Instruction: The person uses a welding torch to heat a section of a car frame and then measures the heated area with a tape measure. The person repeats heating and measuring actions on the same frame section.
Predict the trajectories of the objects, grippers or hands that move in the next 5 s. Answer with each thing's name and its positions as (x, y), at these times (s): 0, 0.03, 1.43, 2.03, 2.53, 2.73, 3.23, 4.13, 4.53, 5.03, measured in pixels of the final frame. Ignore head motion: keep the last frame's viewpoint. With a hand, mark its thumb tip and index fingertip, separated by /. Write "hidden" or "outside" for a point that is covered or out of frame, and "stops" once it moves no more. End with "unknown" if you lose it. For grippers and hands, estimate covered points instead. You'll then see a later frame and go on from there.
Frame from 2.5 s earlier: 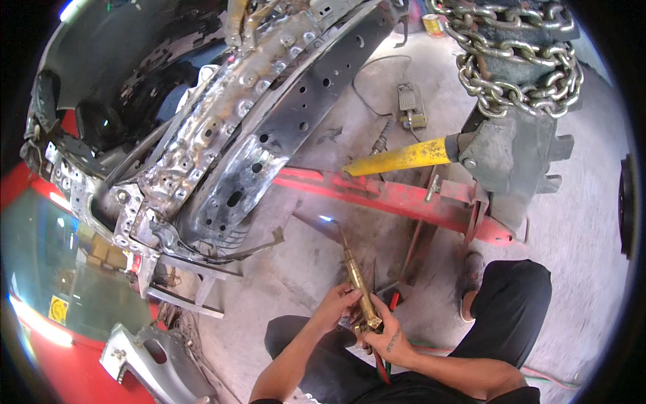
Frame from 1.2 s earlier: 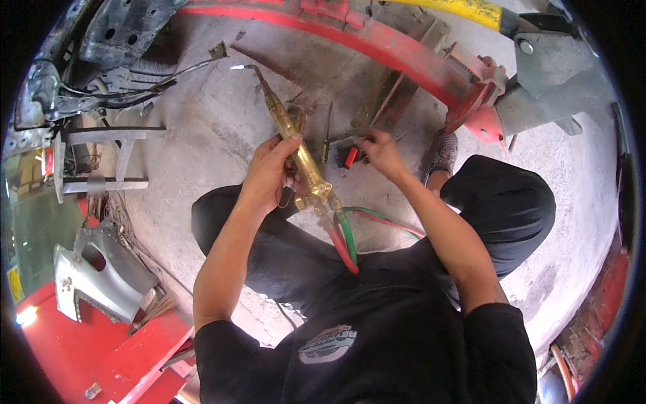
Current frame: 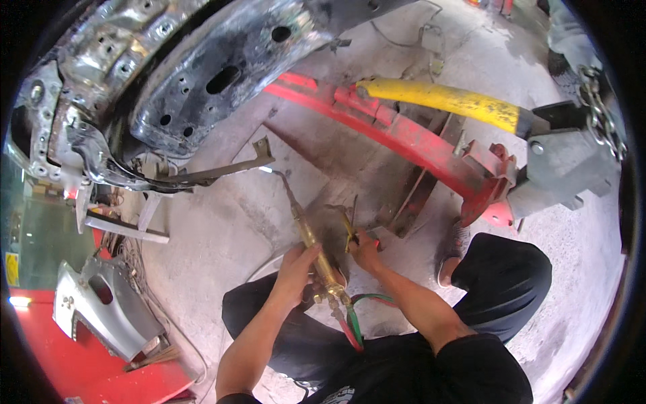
brass welding torch: (313, 248) (311, 247) (329, 228) (337, 232) (337, 231) (335, 226) (339, 226) (336, 225) (340, 222) (325, 217)
yellow-handled hammer: (348, 226) (351, 224) outside outside outside outside outside outside outside (404, 30)
left hand: (316, 246)/(322, 248) (314, 245)/(320, 247) (336, 232)/(338, 233) (342, 234)/(340, 235) (342, 235)/(340, 236) (341, 232)/(339, 230) (345, 233)/(344, 232) (342, 232)/(342, 236) (345, 228)/(345, 231) (331, 230)/(333, 236)
right hand: (348, 240)/(350, 229) (353, 242)/(356, 230) outside outside outside outside outside outside outside (389, 56)/(388, 53)

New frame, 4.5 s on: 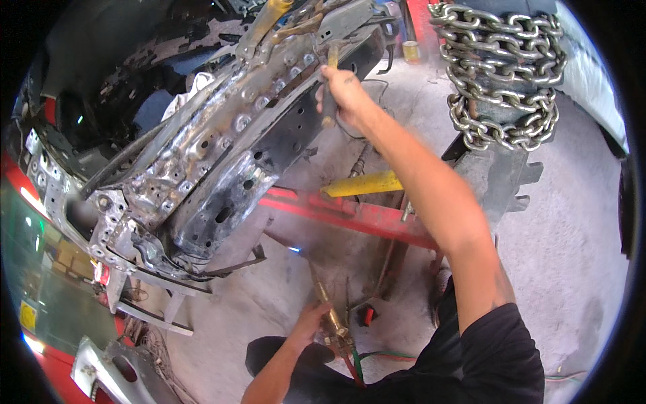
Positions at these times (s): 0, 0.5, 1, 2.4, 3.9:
brass welding torch: (325, 299) (314, 298) (317, 299) (325, 296) (350, 291)
yellow-handled hammer: (332, 69) (322, 156) (329, 223) (362, 291) hidden
left hand: (328, 302)/(331, 306) (320, 307)/(324, 312) (322, 303)/(325, 307) (336, 297)/(339, 304) (359, 311)/(359, 301)
right hand: (321, 69)/(316, 83) (314, 181)/(316, 177) (332, 245)/(334, 232) (371, 299)/(365, 286) (356, 363)/(354, 344)

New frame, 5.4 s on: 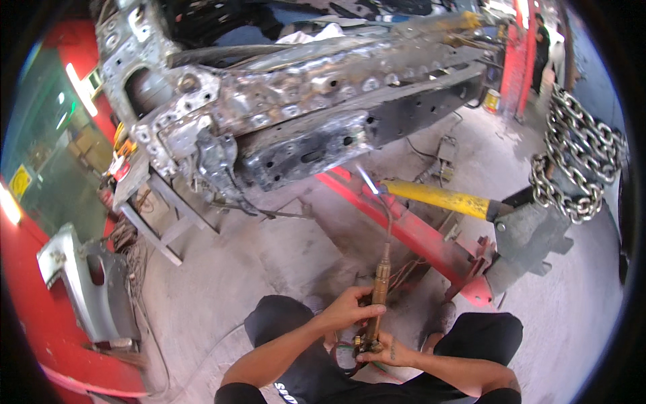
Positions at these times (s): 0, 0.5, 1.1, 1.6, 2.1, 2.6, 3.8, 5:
brass welding torch: (381, 286) (373, 290) (373, 291) (371, 291) (377, 283) (386, 284) (400, 276) (400, 275)
left hand: (383, 309)/(384, 297) (379, 310)/(378, 304) (379, 311)/(379, 302) (376, 312)/(378, 304) (386, 312)/(385, 301) (392, 309)/(393, 300) (411, 303)/(408, 291) (415, 296)/(411, 289)
right hand: (358, 357)/(355, 338) (356, 359)/(350, 336) (354, 359)/(349, 336) (354, 359)/(348, 336) (359, 358)/(355, 330) (361, 354)/(362, 327) (378, 351)/(382, 321) (372, 350)/(377, 320)

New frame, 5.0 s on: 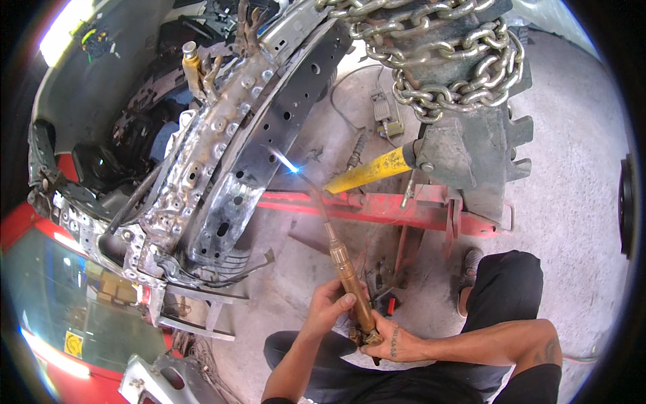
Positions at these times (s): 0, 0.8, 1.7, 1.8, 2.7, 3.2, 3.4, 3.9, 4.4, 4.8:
brass welding torch: (348, 277) (350, 251) (331, 120) (327, 117) (322, 116) (321, 116) (322, 115) (321, 115) stops
left hand: (354, 296)/(362, 285) (348, 277)/(353, 264) (325, 290)/(326, 286) (323, 291)/(323, 287) stops
right hand: (361, 351)/(362, 320) (366, 333)/(366, 304) (339, 171)/(346, 136) (338, 168)/(344, 135) (335, 169)/(337, 136) stops

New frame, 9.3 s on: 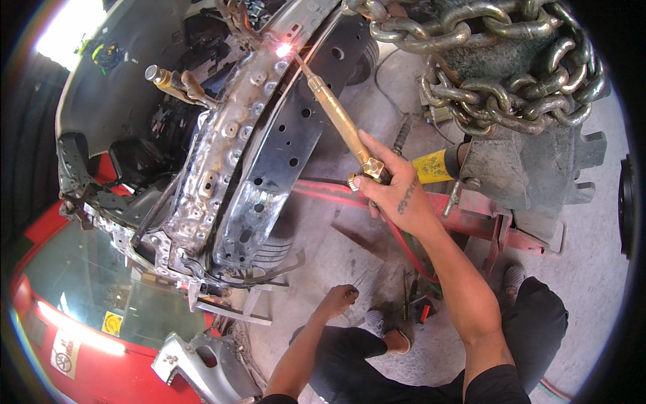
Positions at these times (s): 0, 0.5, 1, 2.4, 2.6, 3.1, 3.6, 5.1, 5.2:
brass welding torch: (339, 116) (350, 150) (339, 296) (351, 289) stops
yellow-handled hammer: (414, 291) (414, 291) (414, 291) (316, 75) (324, 65) (326, 65) (318, 71) stops
thin filler wire: (360, 277) (343, 266) (350, 273) (363, 275) (360, 276) (361, 275) (367, 273) stops
left hand: (357, 295)/(356, 295) (344, 275)/(350, 273) (343, 286)/(347, 293) (358, 284)/(358, 292) stops
right hand: (360, 184)/(361, 140) (355, 236)/(370, 191) (354, 339)/(361, 304) (315, 104)/(329, 73) (316, 100)/(334, 68) (320, 98)/(336, 65) (315, 101)/(331, 68) stops

